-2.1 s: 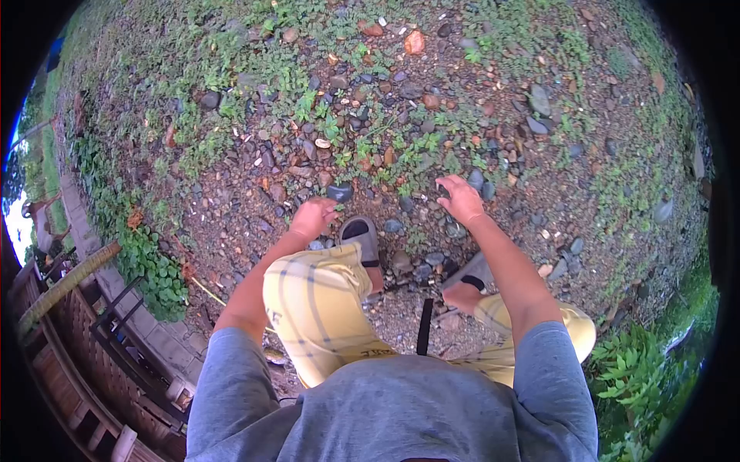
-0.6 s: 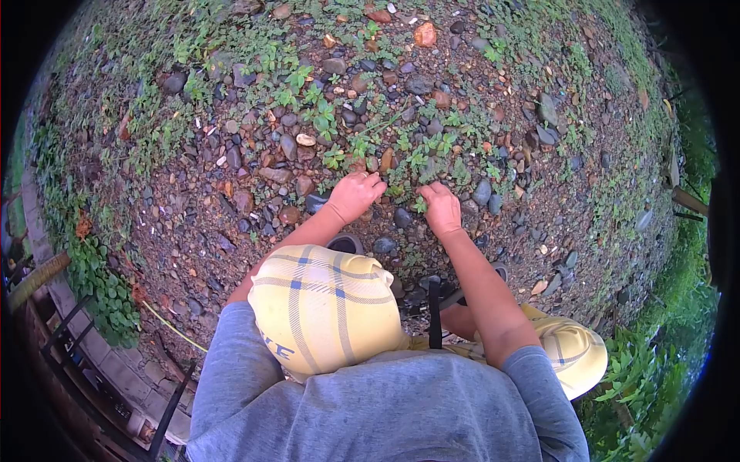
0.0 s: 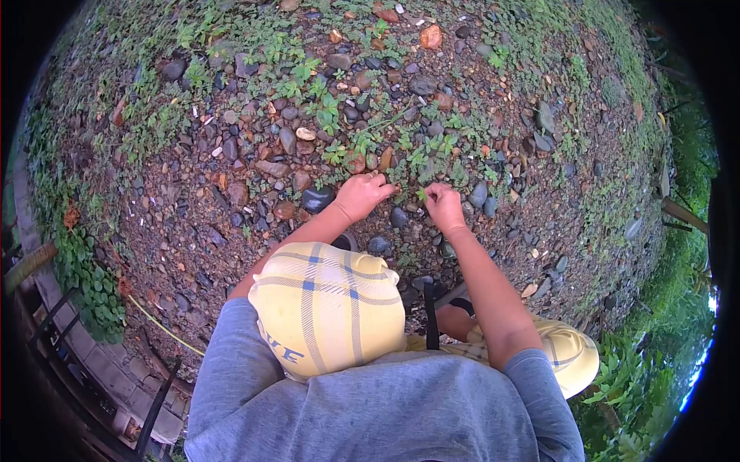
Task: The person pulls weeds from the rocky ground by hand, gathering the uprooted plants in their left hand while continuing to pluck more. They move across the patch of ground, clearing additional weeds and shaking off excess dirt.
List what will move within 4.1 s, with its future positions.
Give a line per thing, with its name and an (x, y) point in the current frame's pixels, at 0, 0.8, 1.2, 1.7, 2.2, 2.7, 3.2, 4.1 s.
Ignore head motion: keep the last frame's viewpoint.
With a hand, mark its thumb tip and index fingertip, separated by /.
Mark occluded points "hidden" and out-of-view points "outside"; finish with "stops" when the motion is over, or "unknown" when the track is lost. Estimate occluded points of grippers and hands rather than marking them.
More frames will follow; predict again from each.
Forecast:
bunch of broad-leaved green weeds: (399, 180) (399, 180) (384, 189) (339, 188) (340, 185) (343, 175) (341, 177) (336, 178)
small bunch of stringy green weeds: (422, 194) (409, 195) (413, 193) hidden hidden hidden (399, 179) (410, 166)
left hand: (384, 196)/(387, 190) (377, 203)/(384, 189) (375, 198)/(374, 189) (351, 195)/(345, 188) (347, 187)/(345, 166) (342, 177)/(343, 170) (340, 184)/(338, 176) (346, 180)/(333, 167)
right hand: (426, 199)/(427, 195) (412, 201)/(413, 191) (417, 198)/(416, 192) (403, 183)/(392, 170) (403, 184)/(400, 182) (402, 179)/(401, 178) (407, 180)/(404, 174) (416, 183)/(419, 172)

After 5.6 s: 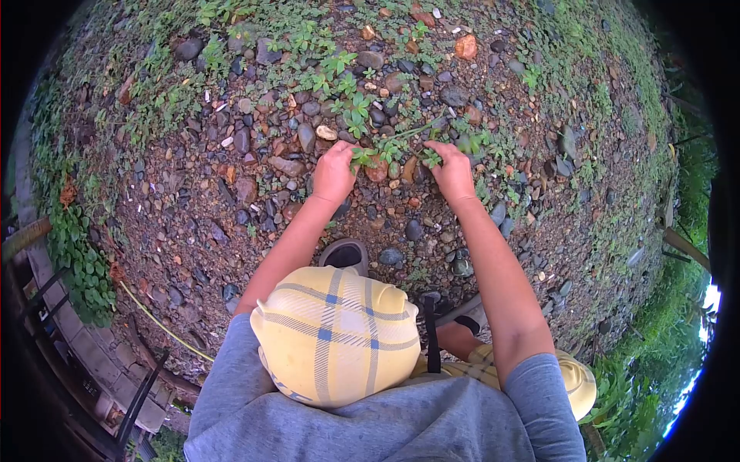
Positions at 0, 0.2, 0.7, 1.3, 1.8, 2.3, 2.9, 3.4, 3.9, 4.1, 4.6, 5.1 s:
bunch of broad-leaved green weeds: (361, 158) (358, 154) (330, 159) (395, 154) (378, 158) (355, 165) (406, 158) (405, 156) (326, 154) (324, 161) (319, 147) (323, 142)
small bunch of stringy green weeds: (432, 158) (435, 149) (453, 151) (414, 159) (438, 130) (434, 133) (435, 135) (463, 134) (419, 117) (402, 119) (445, 105) (407, 105)
left hand: (354, 164)/(360, 152) (355, 163)/(358, 150) (337, 161)/(335, 152) (384, 165)/(389, 133) (371, 166)/(372, 158) (361, 165)/(362, 155) (389, 164)/(402, 142) (387, 160)/(395, 147) (334, 163)/(335, 149) (329, 167)/(330, 155) (329, 152)/(327, 143) (332, 148)/(333, 136)
right hand: (433, 165)/(430, 143) (438, 157)/(431, 138) (440, 153)/(446, 150) (420, 169)/(418, 155) (431, 141)/(437, 130) (425, 134)/(433, 131) (432, 137)/(433, 134) (443, 136)/(447, 135) (411, 129)/(422, 109) (400, 131)/(408, 115) (428, 112)/(436, 110) (410, 114)/(413, 102)

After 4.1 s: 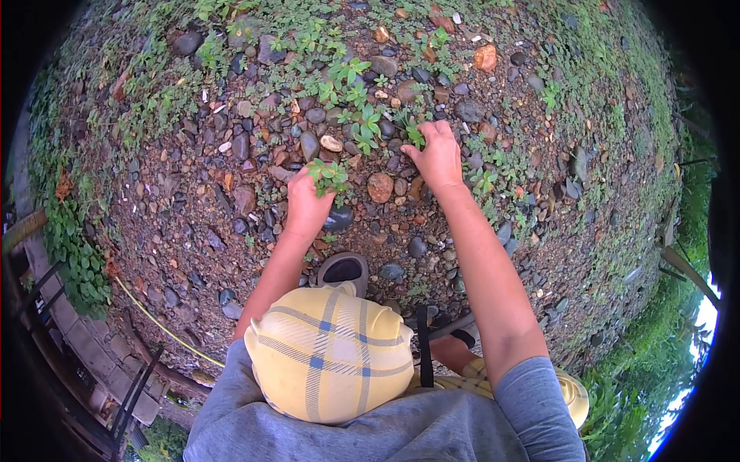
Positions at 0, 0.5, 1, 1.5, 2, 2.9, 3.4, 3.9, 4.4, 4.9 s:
bunch of broad-leaved green weeds: (328, 177) (323, 161) (328, 155) (334, 151) (343, 138) (368, 131) (376, 113) (371, 109) (319, 131) (263, 121)
small bunch of stringy green weeds: (414, 134) (460, 121) (420, 118) (439, 102) (408, 102) (388, 112) (397, 105) (451, 99) (382, 155) (351, 194)
left hand: (333, 183)/(334, 170) (334, 167)/(332, 157) (337, 163)/(338, 150) (339, 156)/(339, 145) (340, 148)/(336, 129) (356, 145)/(348, 120) (364, 133)/(358, 108) (353, 126)/(354, 109) (329, 146)/(326, 134) (290, 124)/(288, 120)
right hand: (410, 146)/(420, 130) (441, 127)/(450, 125) (422, 128)/(427, 116) (427, 113)/(436, 101) (400, 109)/(407, 96) (392, 110)/(387, 100) (400, 110)/(395, 100) (423, 95)/(428, 99) (393, 161)/(392, 153) (366, 195)/(360, 189)

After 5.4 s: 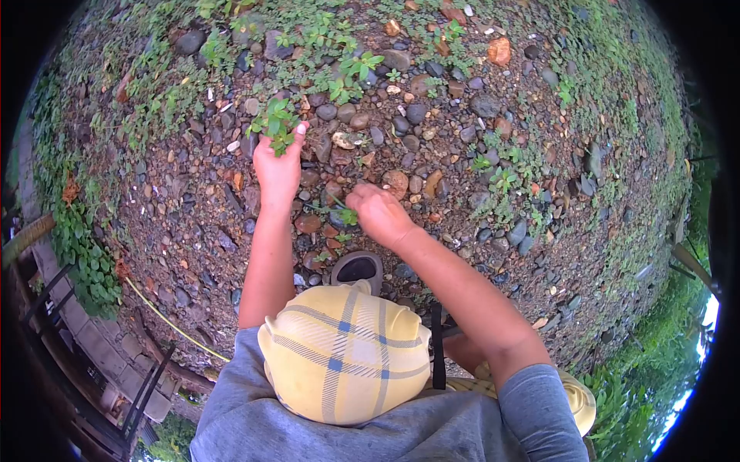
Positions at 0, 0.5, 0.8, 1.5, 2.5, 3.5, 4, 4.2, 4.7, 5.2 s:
bunch of broad-leaved green weeds: (275, 122) (335, 89) (355, 78) (352, 76) (318, 86) (340, 126) (344, 127) (336, 126) (350, 128) (353, 130)
small bunch of stringy green weeds: (347, 215) (372, 209) (524, 215) (482, 167) (564, 180) (576, 159) (548, 144) (548, 140) (544, 139) (544, 146)
left hand: (303, 127)/(297, 125) (334, 112)/(326, 93) (350, 105)/(341, 77) (352, 99)/(348, 80) (346, 95)/(335, 87) (364, 135)/(356, 127) (370, 135)/(361, 126) (364, 133)/(354, 125) (376, 135)/(366, 126) (380, 140)/(370, 129)
right hand: (361, 210)/(355, 203) (379, 210)/(374, 200) (506, 204)/(511, 202) (479, 169)/(480, 158) (548, 178)/(556, 170) (561, 155)/(564, 153) (539, 154)/(559, 139) (553, 157)/(559, 144) stops

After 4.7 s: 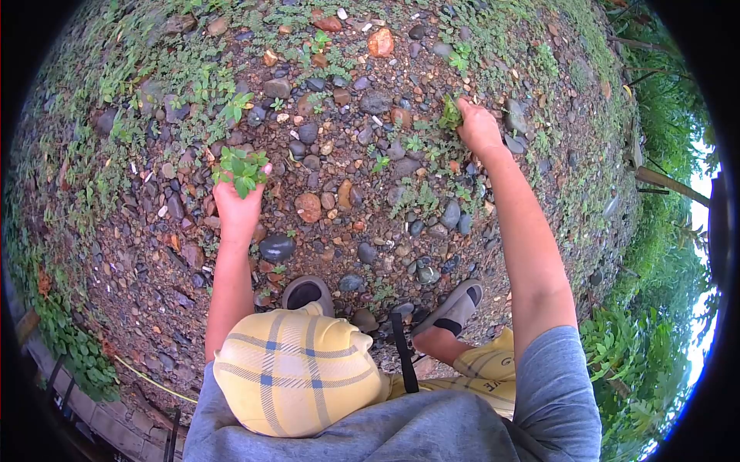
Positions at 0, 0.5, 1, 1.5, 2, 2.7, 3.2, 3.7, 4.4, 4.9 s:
bunch of broad-leaved green weeds: (242, 170) (246, 170) (248, 169) (273, 176) (284, 168) (305, 164) (337, 150) (285, 149) (295, 155) (284, 156)
small bunch of stringy green weeds: (450, 113) (452, 120) (502, 123) (440, 147) (439, 139) (476, 155) (416, 206) (465, 172) (426, 175) (424, 175)
left hand: (266, 169)/(257, 163) (271, 172)/(261, 165) (275, 171)/(266, 163) (296, 181)/(286, 171) (311, 176)/(299, 165) (325, 177)/(319, 171) (345, 168)/(338, 158) (308, 159)/(302, 153) (317, 167)/(311, 160) (310, 166)/(305, 161)
right hand: (463, 124)/(459, 110) (469, 125)/(462, 114) (487, 124)/(490, 125) (454, 156)/(453, 144) (455, 149)/(462, 145) (462, 172)/(465, 167) (431, 211)/(419, 179) (461, 172)/(461, 162) (416, 186)/(437, 185) (438, 188)/(437, 185)

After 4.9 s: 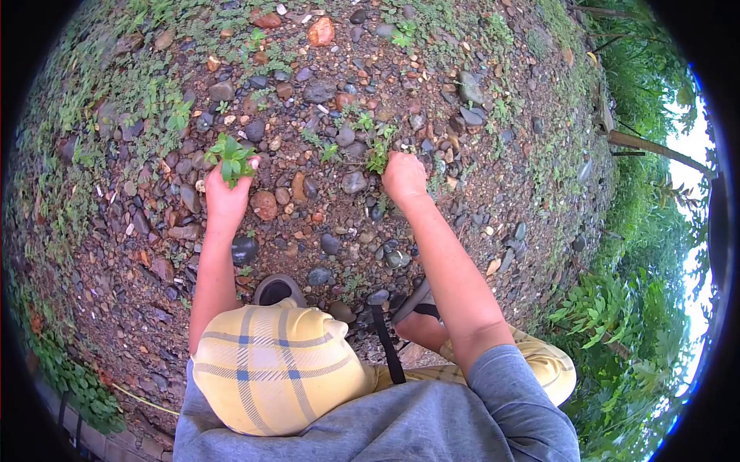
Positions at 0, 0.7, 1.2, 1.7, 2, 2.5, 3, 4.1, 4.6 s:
bunch of broad-leaved green weeds: (230, 157) (218, 155) (226, 152) (216, 164) (216, 163) (215, 161) (212, 164) (209, 165) (208, 168)
small bunch of stringy green weeds: (378, 157) (401, 160) (475, 162) (444, 170) (441, 169) (440, 170) (457, 164) (447, 166) (447, 167)
left hand: (255, 162)/(252, 158) (244, 158)/(238, 154) (251, 154)/(246, 151) (243, 166)/(239, 160) (243, 165)/(239, 160) (240, 163)/(237, 158) (240, 165)/(235, 159) (236, 168)/(231, 162) (234, 168)/(230, 164)
right hand: (393, 169)/(393, 166) (393, 172)/(403, 169) (460, 171)/(472, 174) (442, 184)/(454, 178) (445, 182)/(453, 178) (450, 179)/(453, 177) (452, 176)/(463, 172) (434, 178)/(458, 177) (442, 179)/(456, 179)

